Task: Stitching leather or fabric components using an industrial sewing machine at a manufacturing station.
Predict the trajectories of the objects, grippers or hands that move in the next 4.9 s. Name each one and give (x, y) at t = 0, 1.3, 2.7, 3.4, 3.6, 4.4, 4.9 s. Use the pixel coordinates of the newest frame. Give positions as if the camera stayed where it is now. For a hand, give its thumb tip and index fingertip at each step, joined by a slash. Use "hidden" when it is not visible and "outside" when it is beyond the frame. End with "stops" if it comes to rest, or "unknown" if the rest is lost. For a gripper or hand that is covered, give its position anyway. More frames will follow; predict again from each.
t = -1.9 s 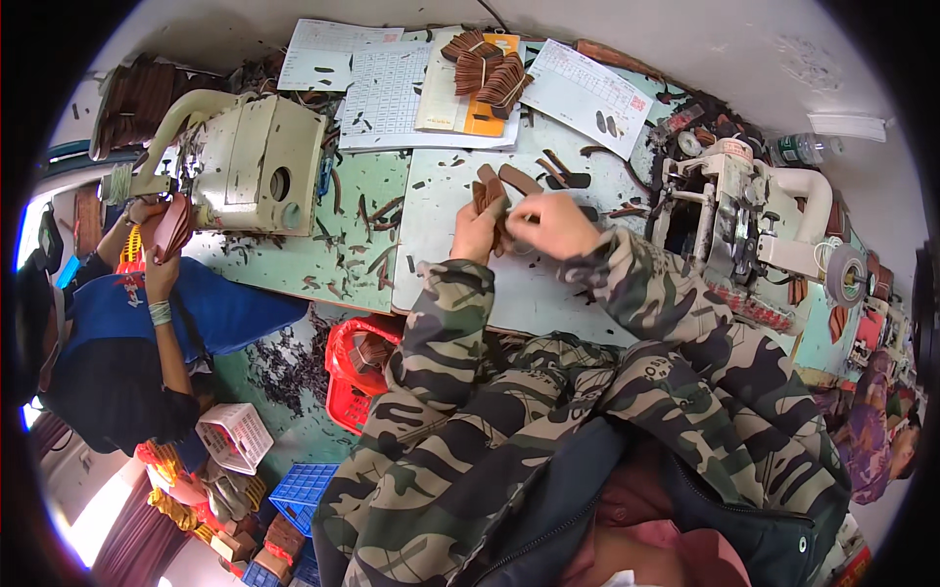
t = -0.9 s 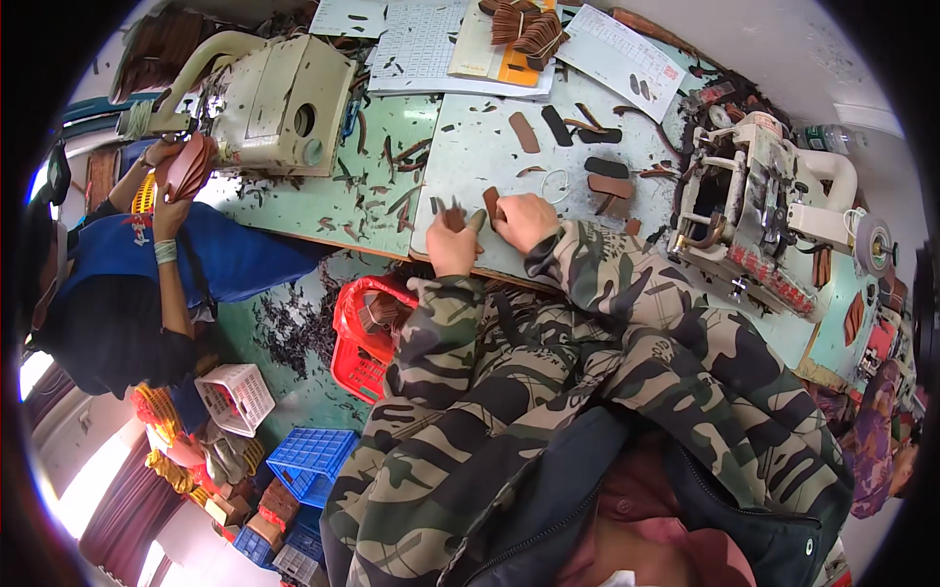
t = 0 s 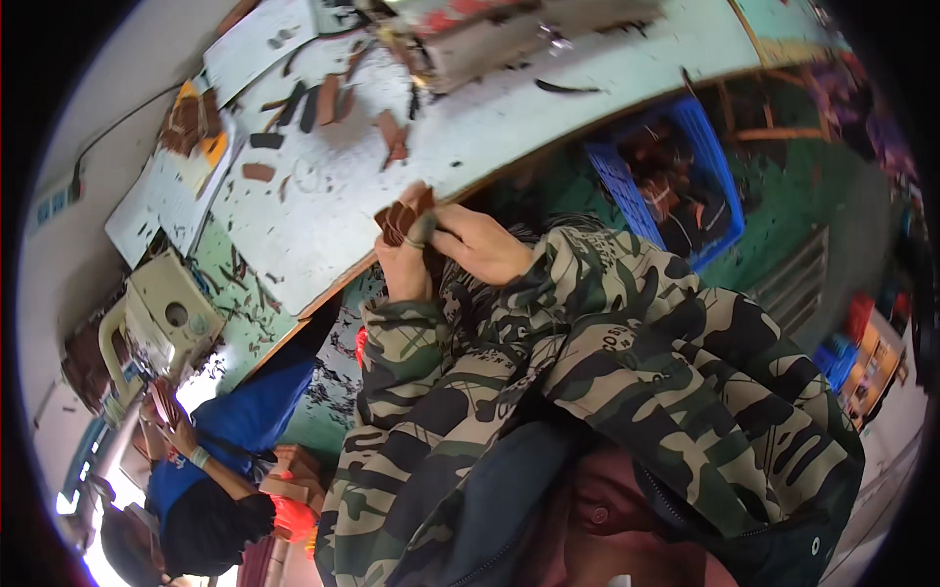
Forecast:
stack of brown leather strips: (402, 216) (555, 134) outside outside outside outside outside
left hand: (430, 212)/(425, 191) (546, 125)/(517, 105) outside outside outside outside outside
right hand: (436, 238)/(432, 220) (565, 154)/(564, 128) outside outside outside outside outside

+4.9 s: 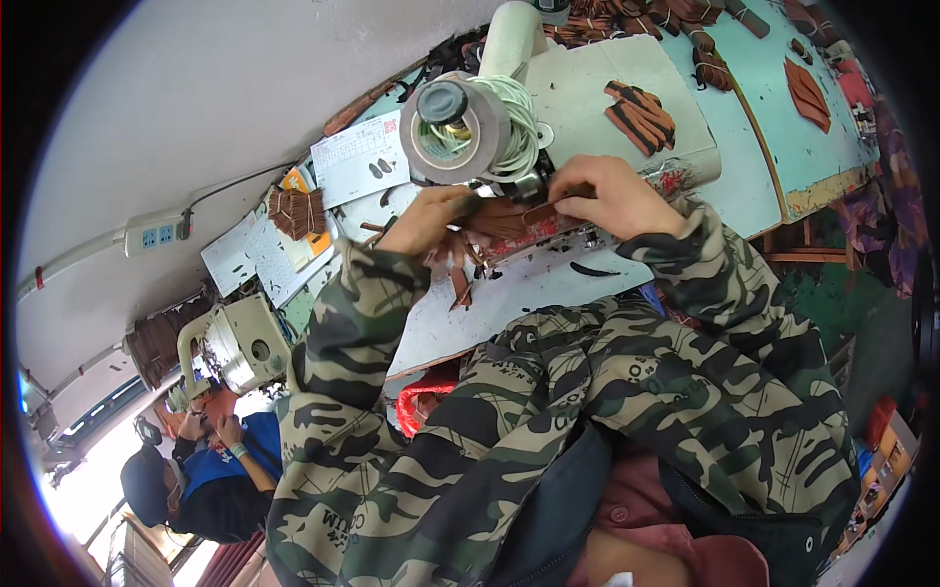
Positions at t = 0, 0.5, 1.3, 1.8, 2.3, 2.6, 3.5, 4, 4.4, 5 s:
stack of brown leather strips: (499, 222) (506, 213) (510, 224) (513, 212) (523, 214) (541, 210) (538, 209) (592, 180) (598, 148) (618, 145)
left hand: (469, 200)/(485, 212) (468, 200)/(480, 213) (469, 203)/(483, 214) (466, 204)/(479, 212) (476, 201)/(489, 206) (460, 204)/(473, 215) (491, 206)/(497, 213) (611, 203)/(600, 185) (590, 174)/(597, 162) (622, 184)/(606, 152)
right hand: (561, 203)/(555, 192) (565, 188)/(557, 174) (559, 201)/(551, 185) (568, 190)/(563, 175) (573, 196)/(566, 183) (575, 196)/(570, 181) (557, 198)/(552, 183) (613, 184)/(605, 157) (609, 183)/(602, 160) (637, 170)/(645, 159)

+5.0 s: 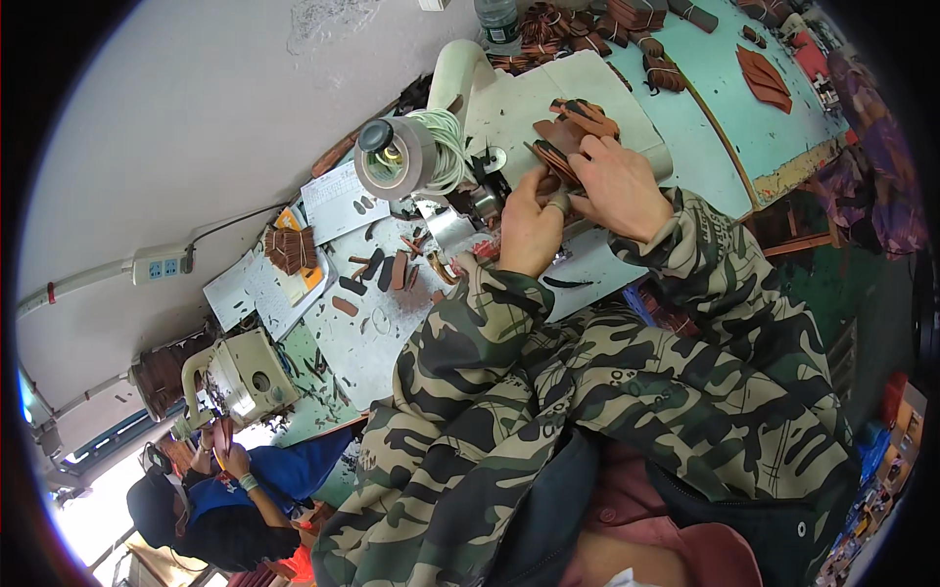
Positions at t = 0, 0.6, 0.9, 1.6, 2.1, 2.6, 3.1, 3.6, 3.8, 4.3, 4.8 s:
stack of brown leather strips: (555, 161) (557, 165) (546, 163) (527, 190) (540, 175) (558, 162) (526, 203) (472, 266) (465, 266) (461, 253) (480, 275)
left hand: (562, 195)/(547, 170) (539, 180)/(516, 125) (554, 169)/(532, 143) (524, 176)/(531, 179) (566, 171)/(538, 147) (563, 184)/(513, 126) (550, 205)/(552, 206) (451, 257)/(482, 249) (441, 252)/(470, 256) (457, 233)/(473, 252) (461, 255)/(483, 274)
right hand: (575, 181)/(582, 169) (582, 179)/(588, 166) (566, 183)/(564, 167) (544, 197)/(555, 195) (562, 198)/(559, 193) (575, 183)/(576, 157) (561, 234)/(560, 203) (478, 255)/(480, 250) (472, 249)/(479, 245) (498, 215)/(495, 201) (486, 259)/(492, 262)

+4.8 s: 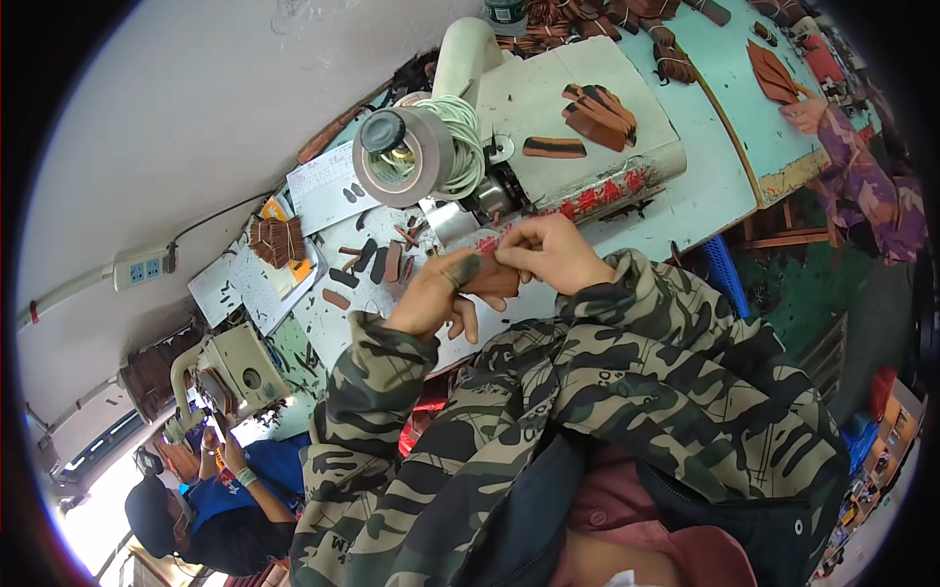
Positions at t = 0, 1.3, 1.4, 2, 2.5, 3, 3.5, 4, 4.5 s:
stack of brown leather strips: (492, 274) (483, 237) (472, 242) (490, 232) (504, 213) (507, 219) (517, 212) (508, 215) (572, 139)
left hand: (472, 253)/(495, 272) (439, 222)/(460, 234) (437, 225)/(459, 237) (448, 229)/(468, 233) (435, 233)/(455, 234) (430, 231)/(447, 237) (443, 231)/(458, 235) (465, 219)/(476, 233) (588, 203)/(580, 156)
right hand: (499, 257)/(504, 258) (519, 220)/(511, 204) (514, 212)/(506, 195) (519, 222)/(508, 204) (528, 216)/(518, 195) (524, 225)/(514, 210) (539, 218)/(529, 195) (527, 219)/(517, 198) (628, 141)/(634, 121)

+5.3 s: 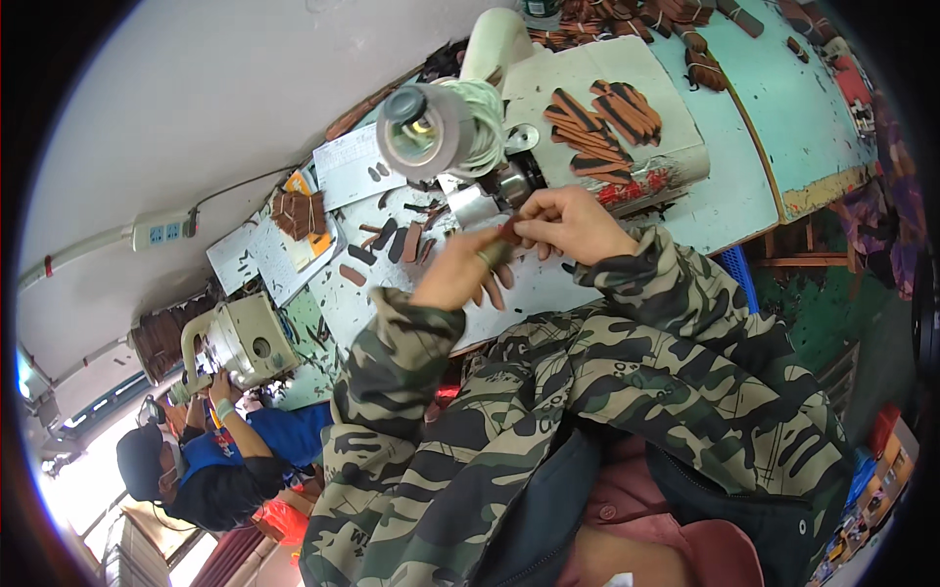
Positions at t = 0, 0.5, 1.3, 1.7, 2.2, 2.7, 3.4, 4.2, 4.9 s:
stack of brown leather strips: (587, 141) (587, 141) (597, 139) (604, 132) (606, 136) (595, 150) (595, 150) (595, 150) hidden
pile of brown and black leather strips: (626, 112) (626, 112) (627, 106) (628, 101) (619, 108) (637, 129) (637, 129) (637, 129) hidden
small bunch of brown leather pieces: (414, 244) (414, 244) (414, 244) (414, 244) (414, 244) (399, 255) (381, 297) (397, 298) (370, 298)
brown leather strip: (453, 288) (453, 288) (453, 288) (453, 288) (453, 288) (453, 288) (459, 287) (421, 286) hidden
left hand: (506, 245)/(511, 256) (466, 215)/(471, 232) (611, 174)/(579, 92) (619, 165)/(607, 91) (612, 150)/(620, 102) (392, 278)/(389, 274) (362, 295)/(376, 301) (384, 301)/(389, 303) (345, 289)/(356, 289)
right hand: (525, 232)/(522, 231) (510, 206)/(512, 190) (646, 140)/(648, 110) (657, 135)/(663, 108) (636, 117)/(641, 99) (440, 342)/(438, 334) (412, 319)/(425, 313) (382, 308)/(388, 307) (356, 263)/(348, 249)

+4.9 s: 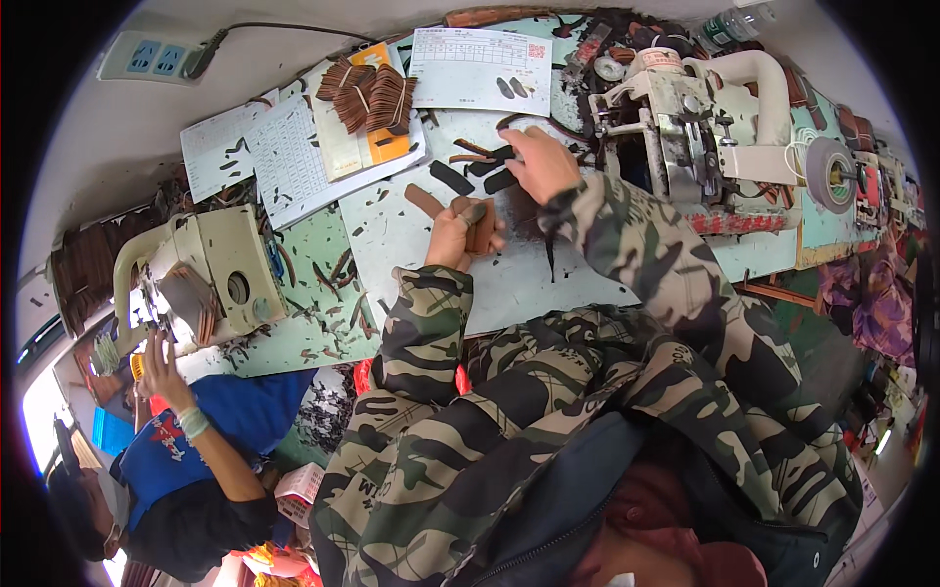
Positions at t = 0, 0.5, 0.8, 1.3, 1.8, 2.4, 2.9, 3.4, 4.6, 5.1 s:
rounded brown leather strip: (425, 201) (425, 201) (425, 201) (425, 201) (425, 201) (425, 201) (425, 201) (414, 218) hidden hidden
black leather strip: (491, 161) (492, 203) hidden hidden hidden hidden hidden hidden hidden hidden
black leather strip: (499, 181) (491, 219) hidden hidden hidden hidden hidden hidden hidden hidden
small bunch of brown leather pieces: (476, 225) (487, 235) (477, 222) (473, 214) (414, 241) (424, 252) (419, 249) (399, 224) (775, 221) (769, 190)
left hand: (480, 201)/(490, 206) (493, 208)/(501, 220) (494, 215)/(498, 212) (465, 198)/(471, 204) (411, 214)/(430, 220) (415, 240)/(434, 243) (402, 223)/(413, 238) (411, 211)/(415, 223) (794, 228)/(778, 226) (781, 200)/(762, 204)
right hand: (514, 170)/(507, 147) (507, 219)/(502, 207) (507, 187)/(507, 182) (478, 223)/(484, 212) (448, 172)/(447, 162) (432, 225)/(426, 219) (425, 233)/(421, 229) (431, 215)/(436, 208) (798, 81)/(794, 73) (741, 64)/(744, 58)

